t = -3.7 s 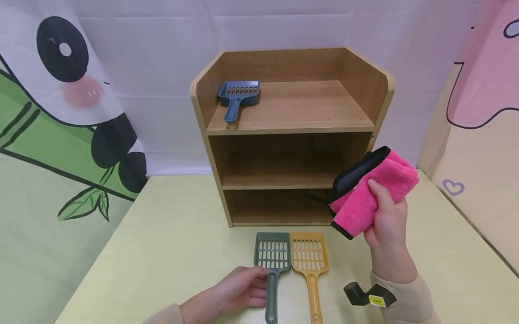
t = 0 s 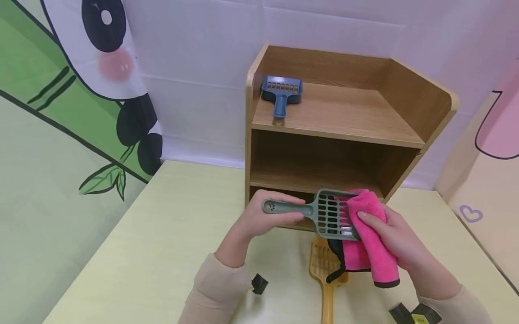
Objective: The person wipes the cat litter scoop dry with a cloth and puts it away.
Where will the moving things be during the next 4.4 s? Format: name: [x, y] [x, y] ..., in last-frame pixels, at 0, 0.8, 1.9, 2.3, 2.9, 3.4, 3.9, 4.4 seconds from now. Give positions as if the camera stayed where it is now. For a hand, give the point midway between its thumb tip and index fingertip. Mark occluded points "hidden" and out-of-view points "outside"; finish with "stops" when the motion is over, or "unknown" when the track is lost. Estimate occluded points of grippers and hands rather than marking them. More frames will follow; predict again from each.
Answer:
green litter scoop: [324, 213] [333, 237] [338, 236] [329, 230] [328, 230] [323, 220] [322, 219] [324, 216]
pink cloth with black trim: [366, 236] [364, 234] [375, 231] [379, 232] [360, 222] [357, 217] stops
left hand: [294, 211] [305, 225] [303, 226] [296, 222] [294, 219] [291, 213] [289, 209] [290, 204]
right hand: [347, 209] [325, 219] [335, 217] [340, 215] [326, 211] [322, 204] [320, 201] [323, 197]

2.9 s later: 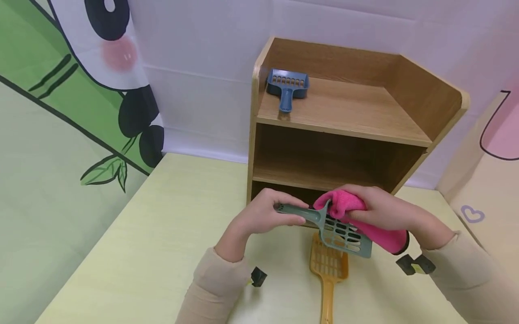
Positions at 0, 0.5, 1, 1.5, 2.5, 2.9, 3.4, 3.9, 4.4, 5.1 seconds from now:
green litter scoop: [331, 227] [326, 218] [325, 216] [327, 213] [338, 209] [333, 202] [331, 181] [352, 190] [351, 190] [361, 191]
pink cloth with black trim: [363, 221] [360, 215] [358, 213] [360, 211] [371, 210] [378, 211] [370, 212] [356, 214] [367, 209] [357, 215]
left hand: [298, 215] [294, 209] [292, 205] [293, 200] [303, 195] [298, 192] [295, 185] [319, 203] [318, 205] [329, 203]
right hand: [329, 208] [325, 202] [323, 198] [327, 194] [333, 194] [345, 191] [379, 184] [358, 194] [371, 188] [358, 195]

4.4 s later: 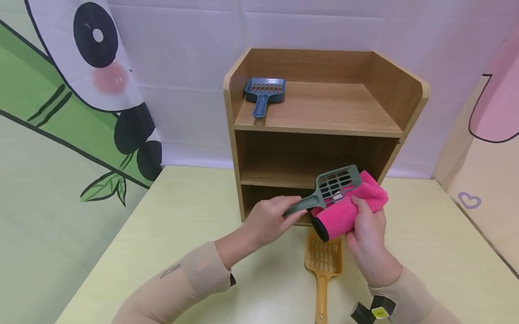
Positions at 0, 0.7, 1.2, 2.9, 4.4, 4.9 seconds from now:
green litter scoop: [328, 191] [337, 191] [331, 191] [334, 192] [323, 205] [327, 207]
pink cloth with black trim: [349, 209] [339, 215] [350, 209] [345, 213] [359, 219] [357, 224]
left hand: [297, 208] [307, 205] [300, 208] [306, 210] [290, 208] [295, 210]
right hand: [352, 188] [339, 195] [352, 186] [348, 189] [342, 195] unknown

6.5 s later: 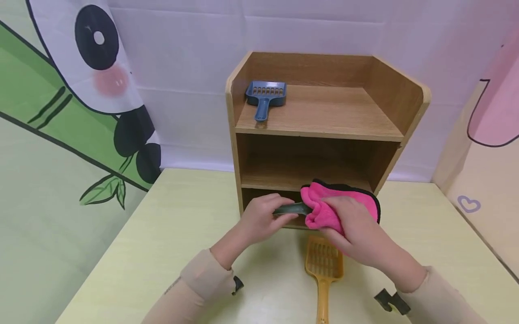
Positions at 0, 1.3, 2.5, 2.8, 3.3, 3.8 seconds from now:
green litter scoop: [307, 210] [314, 199] [313, 198] [308, 200] [320, 194] [310, 199]
pink cloth with black trim: [339, 203] [361, 201] [355, 198] [346, 207] [365, 189] [347, 203]
left hand: [288, 211] [287, 203] [285, 203] [287, 204] [292, 199] [289, 202]
right hand: [311, 214] [327, 203] [326, 195] [311, 204] [336, 200] [313, 200]

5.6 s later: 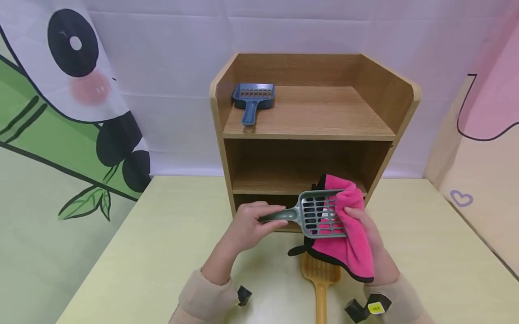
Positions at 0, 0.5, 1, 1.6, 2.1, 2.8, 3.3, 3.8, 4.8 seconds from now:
green litter scoop: [310, 214] [311, 213] [308, 212] [305, 211] [309, 217] [307, 209] [297, 184] [299, 138] [296, 115]
pink cloth with black trim: [345, 229] [346, 232] [344, 230] [343, 218] [343, 228] [345, 215] [357, 210] [344, 216] [341, 218]
left hand: [279, 218] [279, 219] [276, 216] [274, 216] [279, 220] [273, 215] [260, 196] [260, 154] [285, 147]
right hand: [328, 202] [338, 197] [327, 203] [331, 197] [319, 210] [334, 196] [350, 190] [332, 198] [329, 199]

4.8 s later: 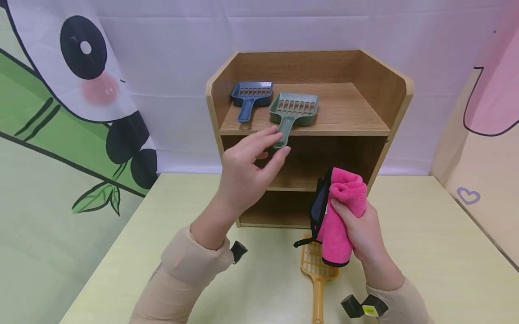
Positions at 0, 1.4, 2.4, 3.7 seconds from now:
green litter scoop: [292, 112] [293, 96] stops
pink cloth with black trim: [338, 214] [341, 214] [369, 224] [382, 244]
left hand: [278, 144] [293, 119] [290, 207] [309, 282]
right hand: [326, 195] [330, 195] [355, 204] [376, 215]

